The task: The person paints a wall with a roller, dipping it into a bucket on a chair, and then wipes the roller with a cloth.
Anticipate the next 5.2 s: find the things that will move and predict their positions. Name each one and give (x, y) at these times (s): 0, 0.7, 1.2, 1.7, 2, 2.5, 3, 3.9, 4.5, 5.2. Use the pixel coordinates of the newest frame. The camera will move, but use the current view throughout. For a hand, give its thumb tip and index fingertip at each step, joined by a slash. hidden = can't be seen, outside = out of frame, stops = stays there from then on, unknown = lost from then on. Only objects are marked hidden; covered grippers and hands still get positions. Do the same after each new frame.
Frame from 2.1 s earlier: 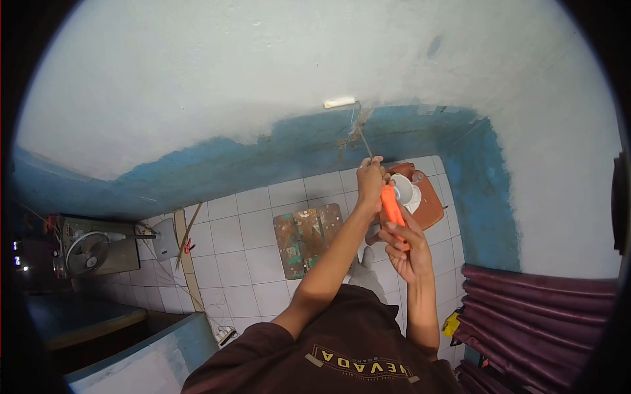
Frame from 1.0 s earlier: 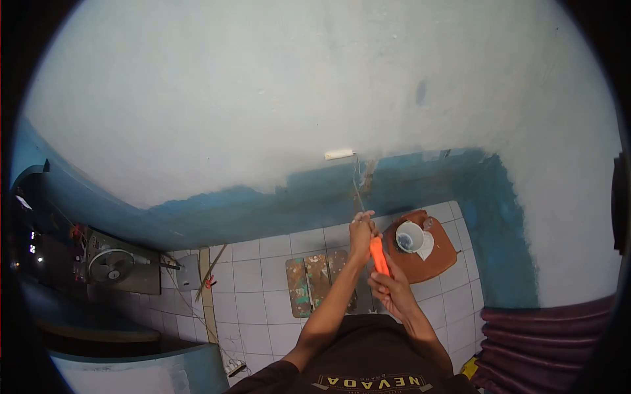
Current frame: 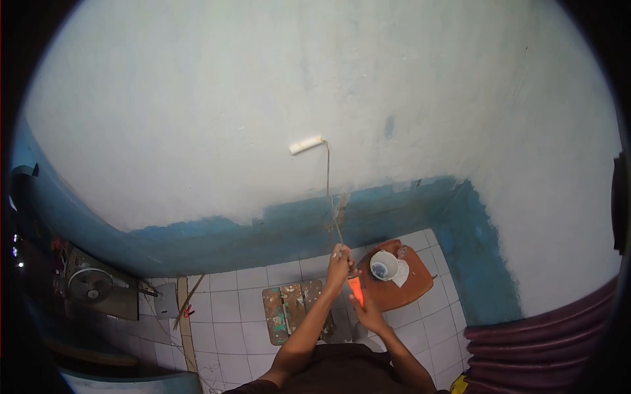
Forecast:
paint roller with orange handle: (334, 217) (314, 161) (304, 134) (282, 89) (292, 29) outside outside (332, 134) (348, 234) (335, 234)
left hand: (345, 245)/(350, 253) (324, 206)/(330, 214) (310, 179)/(321, 186) (300, 129)/(325, 132) (324, 56)/(352, 60) (351, 12)/(367, 17) outside (343, 181)/(355, 186) (360, 262)/(362, 257) (345, 247)/(337, 237)
right hand: (351, 299)/(354, 292) (327, 258)/(329, 256) (318, 255)/(320, 244) (303, 247)/(329, 203) (331, 196)/(358, 136) (364, 119)/(388, 55) (327, 5)/outside (349, 245)/(366, 214) (365, 313)/(374, 284) (352, 297)/(357, 270)

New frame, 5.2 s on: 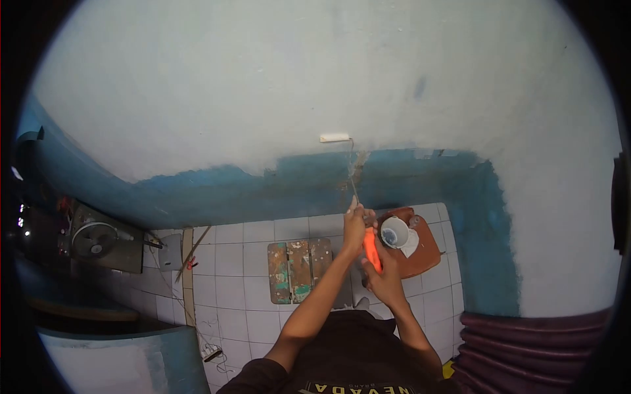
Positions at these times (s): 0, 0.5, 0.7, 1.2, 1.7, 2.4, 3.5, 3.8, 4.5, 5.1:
paint roller with orange handle: (354, 190) (345, 191) (343, 193) (345, 198) (363, 232) (385, 277) (440, 256) (429, 252) (413, 239) (416, 242)
left hand: (362, 205)/(354, 194) (351, 202)/(354, 196) (349, 205)/(351, 196) (352, 212)/(347, 202) (378, 260)/(377, 267) (395, 295)/(394, 298) (393, 263)/(393, 266) (383, 253)/(381, 255) (383, 241)/(379, 226) (381, 232)/(377, 218)
right hand: (364, 261)/(373, 232) (350, 254)/(360, 226) (348, 252)/(358, 226) (353, 266)/(361, 244) (385, 307)/(383, 299) (396, 334)/(399, 327) (455, 290)/(456, 277) (448, 285)/(449, 270) (432, 268)/(432, 254) (434, 269)/(434, 254)

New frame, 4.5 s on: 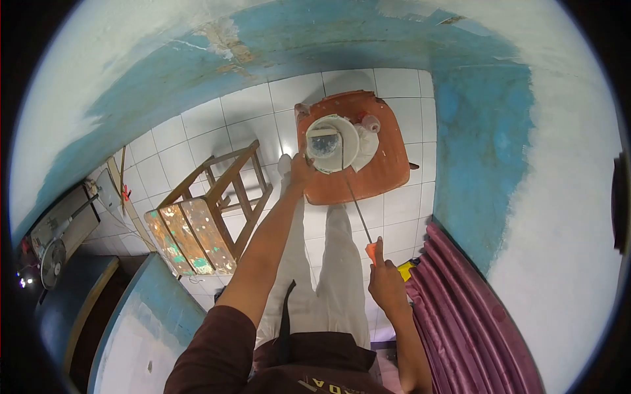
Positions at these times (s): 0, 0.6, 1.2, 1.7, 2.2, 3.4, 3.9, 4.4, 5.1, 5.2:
paint roller with orange handle: (353, 195) (358, 205) (353, 221) (345, 229) (336, 222) (350, 221) (356, 224) (352, 225) (353, 229) (356, 235)
small white paint bucket: (330, 144) (329, 144) (331, 148) (334, 157) stops
left hand: (311, 160)/(302, 134) (304, 147)/(296, 124) (311, 158)/(303, 143) (314, 168)/(304, 162) (311, 164)/(309, 144) (311, 161)/(311, 141) (310, 162)/(308, 140) (316, 171)/(307, 150) (327, 179)/(307, 163) (327, 182)/(308, 164)
right hand: (374, 269)/(383, 240) (376, 274)/(385, 245) (368, 293)/(378, 266) (350, 307)/(362, 275) (333, 297)/(342, 266) (361, 286)/(366, 255) (368, 295)/(376, 262) (359, 296)/(367, 263) (363, 297)/(366, 267) (370, 300)/(373, 271)

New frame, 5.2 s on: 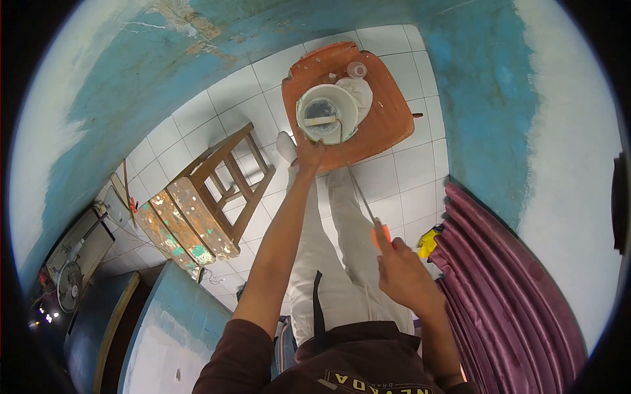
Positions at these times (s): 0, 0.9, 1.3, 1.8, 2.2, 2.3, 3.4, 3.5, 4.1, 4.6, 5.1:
paint roller with orange handle: (355, 181) (371, 158) (363, 161) (392, 199) (315, 194) (237, 205) hidden hidden hidden hidden hidden
left hand: (321, 140)/(297, 125) (294, 118)/(292, 95) (299, 121)/(292, 95) (336, 178)/(335, 173) (408, 310)/(411, 279) (390, 337)/(398, 303) unknown
right hand: (386, 263)/(383, 225) (421, 234)/(416, 196) (399, 230)/(392, 201) (433, 296)/(435, 267) (408, 346)/(422, 321) (401, 352)/(416, 329) outside outside outside/(112, 377) outside (121, 380)/(104, 377)

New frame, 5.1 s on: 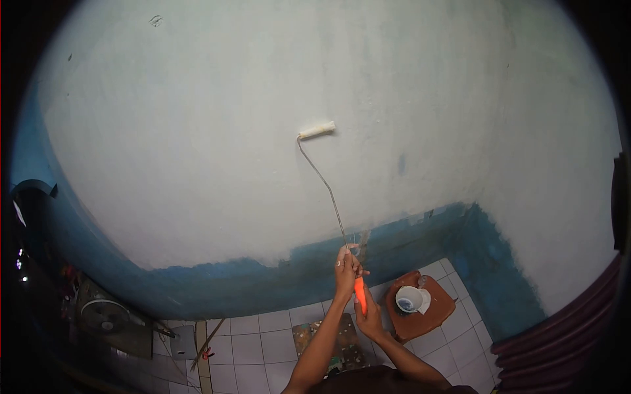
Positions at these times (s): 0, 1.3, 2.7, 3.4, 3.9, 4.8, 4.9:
paint roller with orange handle: (334, 205) (326, 200) (325, 160) (332, 197) (325, 146) (336, 223) (340, 219)
left hand: (347, 249)/(358, 247) (339, 239)/(347, 242) (339, 192)/(350, 198) (346, 231)/(355, 235) (338, 173)/(350, 181) (352, 257)/(351, 254) (355, 257)/(352, 251)
right hand: (356, 301)/(364, 283) (348, 292)/(355, 276) (353, 257)/(358, 240) (359, 287)/(363, 272) (356, 245)/(357, 232) (358, 308)/(366, 300) (363, 310)/(376, 301)

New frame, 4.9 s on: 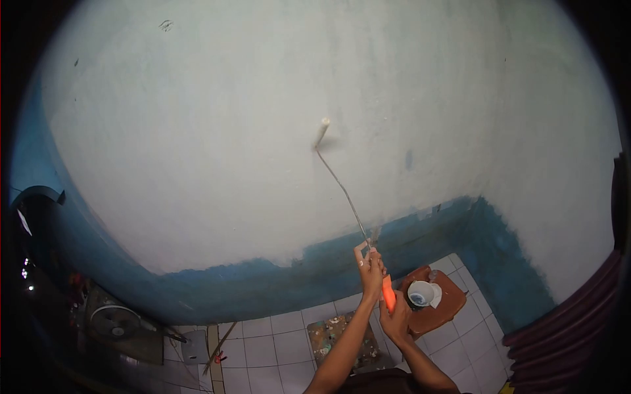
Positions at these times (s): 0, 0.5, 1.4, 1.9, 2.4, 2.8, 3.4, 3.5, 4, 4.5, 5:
paint roller with orange handle: (355, 213) (373, 192) (369, 144) (366, 189) (361, 108) (354, 144) (359, 170) (357, 155) (367, 110) (373, 158) (357, 44)
left hand: (371, 248)/(367, 243) (389, 232)/(379, 221) (389, 178)/(374, 167) (384, 229)/(372, 218) (376, 142)/(366, 123) (367, 180)/(358, 162) (375, 207)/(365, 184) (373, 193)/(364, 172) (381, 145)/(369, 124) (386, 195)/(375, 177) (369, 81)/(354, 62)
right hand: (380, 300)/(393, 291) (394, 283)/(399, 270) (396, 246)/(401, 221) (389, 285)/(396, 262) (390, 213)/(394, 191) (378, 249)/(384, 225) (380, 273)/(389, 255) (382, 259)/(393, 244) (397, 217)/(407, 191) (407, 255)/(401, 234) (396, 135)/(391, 113)

